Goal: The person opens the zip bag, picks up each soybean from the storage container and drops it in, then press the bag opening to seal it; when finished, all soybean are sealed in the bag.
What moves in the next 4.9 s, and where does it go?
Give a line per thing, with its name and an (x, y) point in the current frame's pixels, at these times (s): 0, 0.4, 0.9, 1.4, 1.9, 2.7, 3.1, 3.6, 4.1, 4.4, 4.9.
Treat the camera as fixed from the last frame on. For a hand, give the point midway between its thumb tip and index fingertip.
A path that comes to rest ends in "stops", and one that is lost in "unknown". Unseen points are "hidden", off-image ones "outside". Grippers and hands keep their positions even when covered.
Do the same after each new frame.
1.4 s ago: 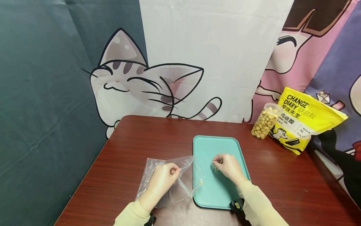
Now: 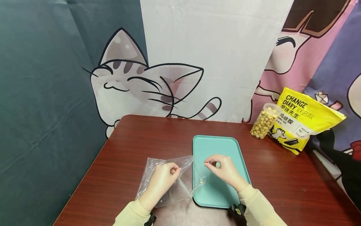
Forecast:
soybean: hidden hidden hidden (216, 164) (217, 164) (216, 164) (208, 166) (200, 171) hidden hidden hidden
right hand: (205, 165) (216, 158) (219, 164) (217, 166) (218, 167) (217, 165) (208, 169) (200, 173) (203, 170) (207, 168) (215, 164)

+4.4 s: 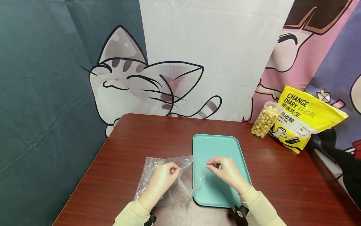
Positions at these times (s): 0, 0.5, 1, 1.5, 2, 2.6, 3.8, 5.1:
soybean: hidden hidden hidden (217, 164) (217, 164) (216, 162) (199, 173) hidden
right hand: (207, 168) (216, 163) (219, 162) (218, 165) (217, 165) (217, 164) (198, 175) (216, 165)

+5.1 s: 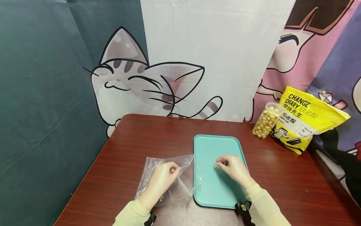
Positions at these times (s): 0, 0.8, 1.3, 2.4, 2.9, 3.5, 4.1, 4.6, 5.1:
soybean: hidden (217, 167) (218, 167) (209, 166) (200, 173) hidden hidden hidden hidden
right hand: (217, 165) (219, 169) (220, 169) (209, 169) (201, 175) (202, 173) (213, 165) (217, 165) (219, 168)

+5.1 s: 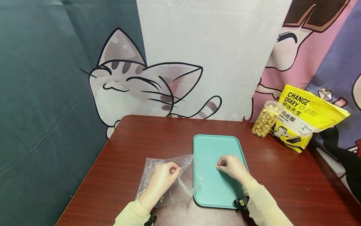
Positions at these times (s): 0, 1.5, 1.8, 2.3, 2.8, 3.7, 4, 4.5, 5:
soybean: (217, 166) (213, 167) (206, 171) (199, 174) hidden hidden hidden hidden hidden
right hand: (218, 168) (212, 170) (206, 173) (199, 176) (200, 176) (212, 169) (215, 168) stops

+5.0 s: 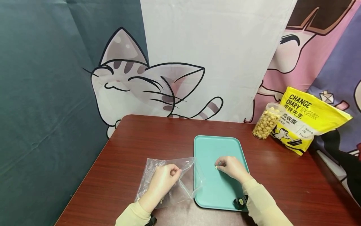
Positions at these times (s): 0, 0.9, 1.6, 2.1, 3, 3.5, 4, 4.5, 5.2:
soybean: (216, 166) (217, 167) (205, 171) hidden hidden hidden hidden hidden hidden
soybean: (216, 168) (216, 168) hidden hidden hidden (216, 169) (216, 169) (213, 168) (202, 177)
right hand: (217, 168) (218, 169) (204, 174) (200, 178) (214, 169) (218, 170) (217, 170) (213, 170) (202, 180)

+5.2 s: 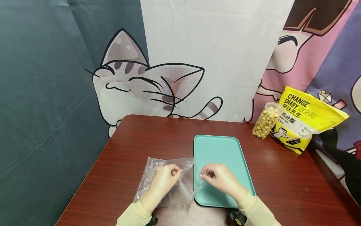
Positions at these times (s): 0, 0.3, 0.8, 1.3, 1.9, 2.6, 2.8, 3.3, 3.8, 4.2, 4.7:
clear plastic zip bag: (170, 182) (170, 183) (172, 182) (173, 180) (176, 179) (178, 182) (179, 182) (181, 184) (183, 186) (187, 187) (189, 187)
left hand: (180, 173) (180, 173) (180, 172) (180, 168) (180, 167) (177, 167) (173, 161) (165, 149) (167, 153) (164, 154) (162, 153)
right hand: (201, 178) (199, 180) (201, 178) (202, 186) (197, 195) (202, 177) (203, 173) (205, 172) (206, 172) (211, 168) (216, 163)

